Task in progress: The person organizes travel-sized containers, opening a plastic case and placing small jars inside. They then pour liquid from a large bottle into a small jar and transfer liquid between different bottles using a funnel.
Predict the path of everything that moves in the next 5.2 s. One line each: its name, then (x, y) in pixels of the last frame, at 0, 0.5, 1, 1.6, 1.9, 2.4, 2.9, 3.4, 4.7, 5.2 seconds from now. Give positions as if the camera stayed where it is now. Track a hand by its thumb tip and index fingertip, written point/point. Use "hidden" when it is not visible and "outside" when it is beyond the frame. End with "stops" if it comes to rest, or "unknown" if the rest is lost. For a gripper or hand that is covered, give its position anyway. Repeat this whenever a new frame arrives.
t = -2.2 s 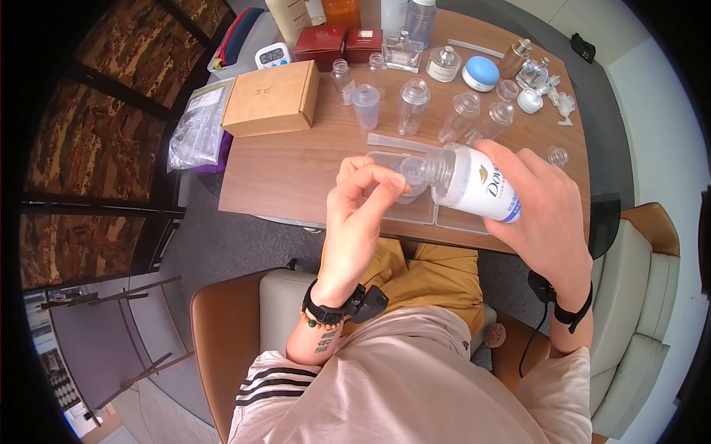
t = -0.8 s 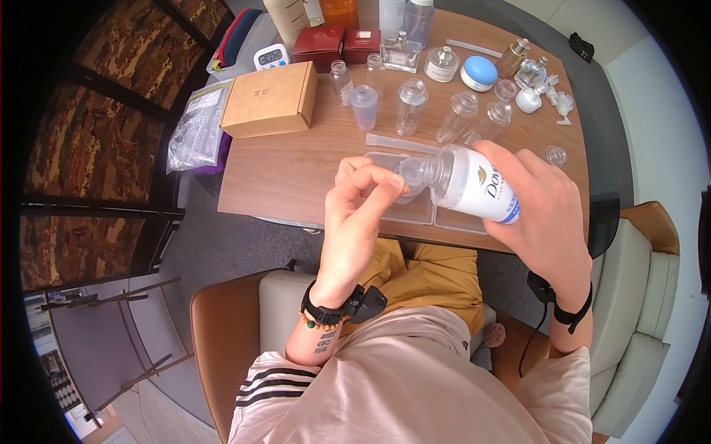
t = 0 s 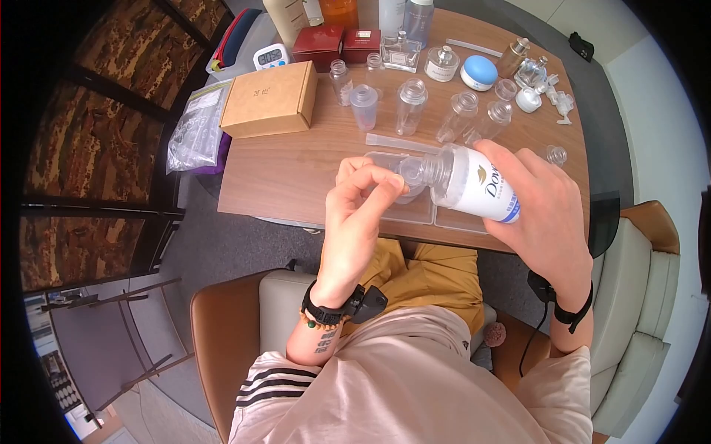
large Dove bottle: (477, 182) (477, 182) (477, 182) (476, 184) (475, 186) (534, 186) (616, 202) (582, 133) (576, 127) (576, 127)

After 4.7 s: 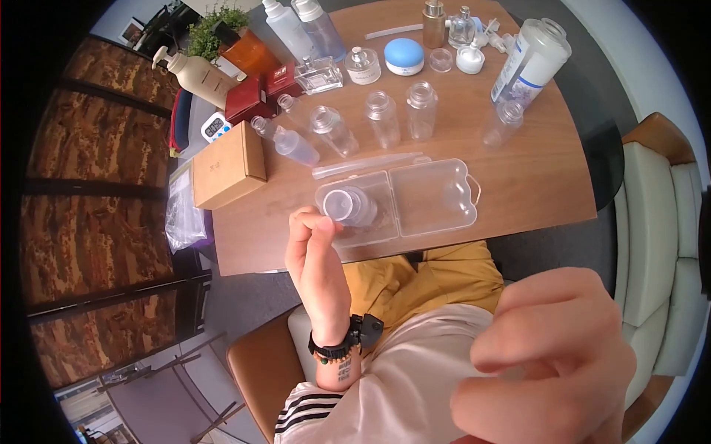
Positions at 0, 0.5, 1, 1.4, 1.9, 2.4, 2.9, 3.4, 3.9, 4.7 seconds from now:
small clear funnel: (338, 204) (335, 208) (342, 209) (344, 204) (342, 199) (328, 199) (319, 202) (345, 210) (337, 208) (343, 206)
left hand: (323, 223)/(330, 230) (322, 226)/(327, 236) (328, 229)/(335, 237) (329, 223)/(336, 234) (329, 222)/(333, 233) (312, 226)/(319, 236) (310, 225)/(316, 233) (340, 232)/(333, 228) (333, 229)/(326, 228) (338, 225)/(336, 227)
right hand: (473, 408)/(482, 436) outside (492, 423)/(514, 409) (501, 173)/(504, 198) (488, 172)/(496, 196) (483, 184)/(494, 203) (482, 175)/(491, 198) (493, 174)/(493, 203) (499, 168)/(507, 205) (494, 174)/(515, 208)

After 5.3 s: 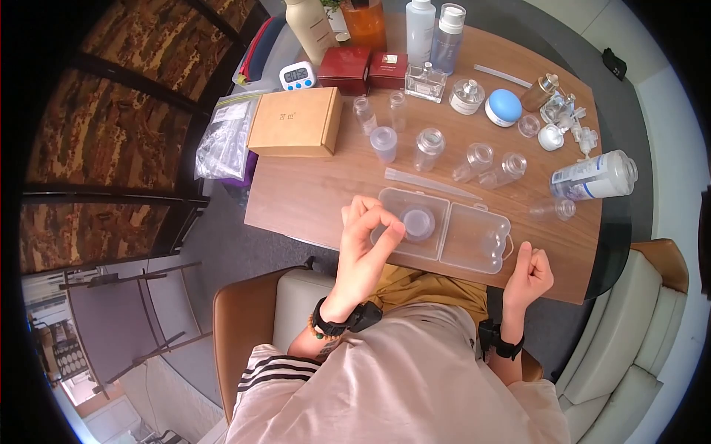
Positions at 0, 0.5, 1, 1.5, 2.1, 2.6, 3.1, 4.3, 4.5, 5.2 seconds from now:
small frosted travel bottle: (383, 144) (383, 144) (383, 144) (377, 147) (472, 282) (612, 259) (643, 202) (650, 192) stops
left hand: (401, 232)/(400, 233) (401, 233)/(395, 233) (390, 172)/(370, 134) (379, 161)/(365, 136) (472, 304)/(460, 251) (522, 335)/(517, 313) (276, 227)/(301, 246) (305, 199)/(317, 215) (305, 199)/(318, 215) (329, 188)/(326, 215)
right hand: (527, 241)/(530, 274) (525, 243)/(527, 273) (525, 243)/(525, 274) (524, 244)/(525, 273) (494, 300)/(527, 283) (587, 266)/(615, 237) (635, 214)/(648, 183) (652, 208)/(655, 180) (653, 205)/(655, 178) (661, 206)/(654, 176)

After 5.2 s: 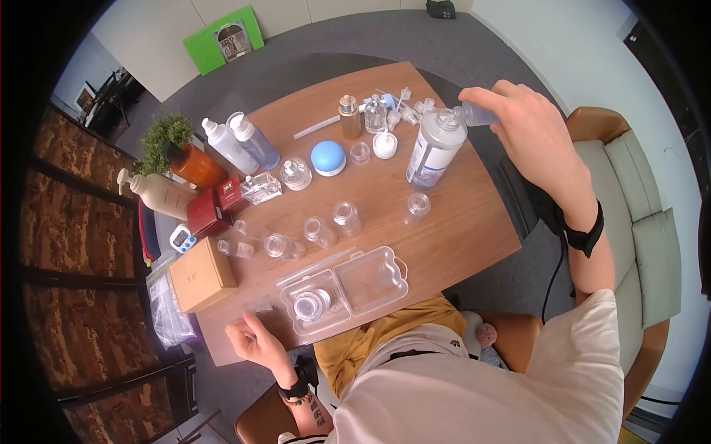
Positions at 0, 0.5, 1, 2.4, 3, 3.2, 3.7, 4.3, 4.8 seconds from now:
small frosted travel bottle: (478, 114) (472, 112) (451, 110) (465, 90) stops
left hand: (244, 314)/(255, 334) (245, 317)/(255, 336) (244, 316)/(255, 337) (255, 320)/(250, 319) (254, 324)/(252, 322) (254, 324)/(253, 322) (255, 324)/(254, 326) (258, 322)/(254, 318) (259, 322)/(254, 319)
right hand: (504, 115)/(473, 98) (505, 107)/(468, 92) (483, 102)/(440, 86) (441, 101)/(456, 54) stops

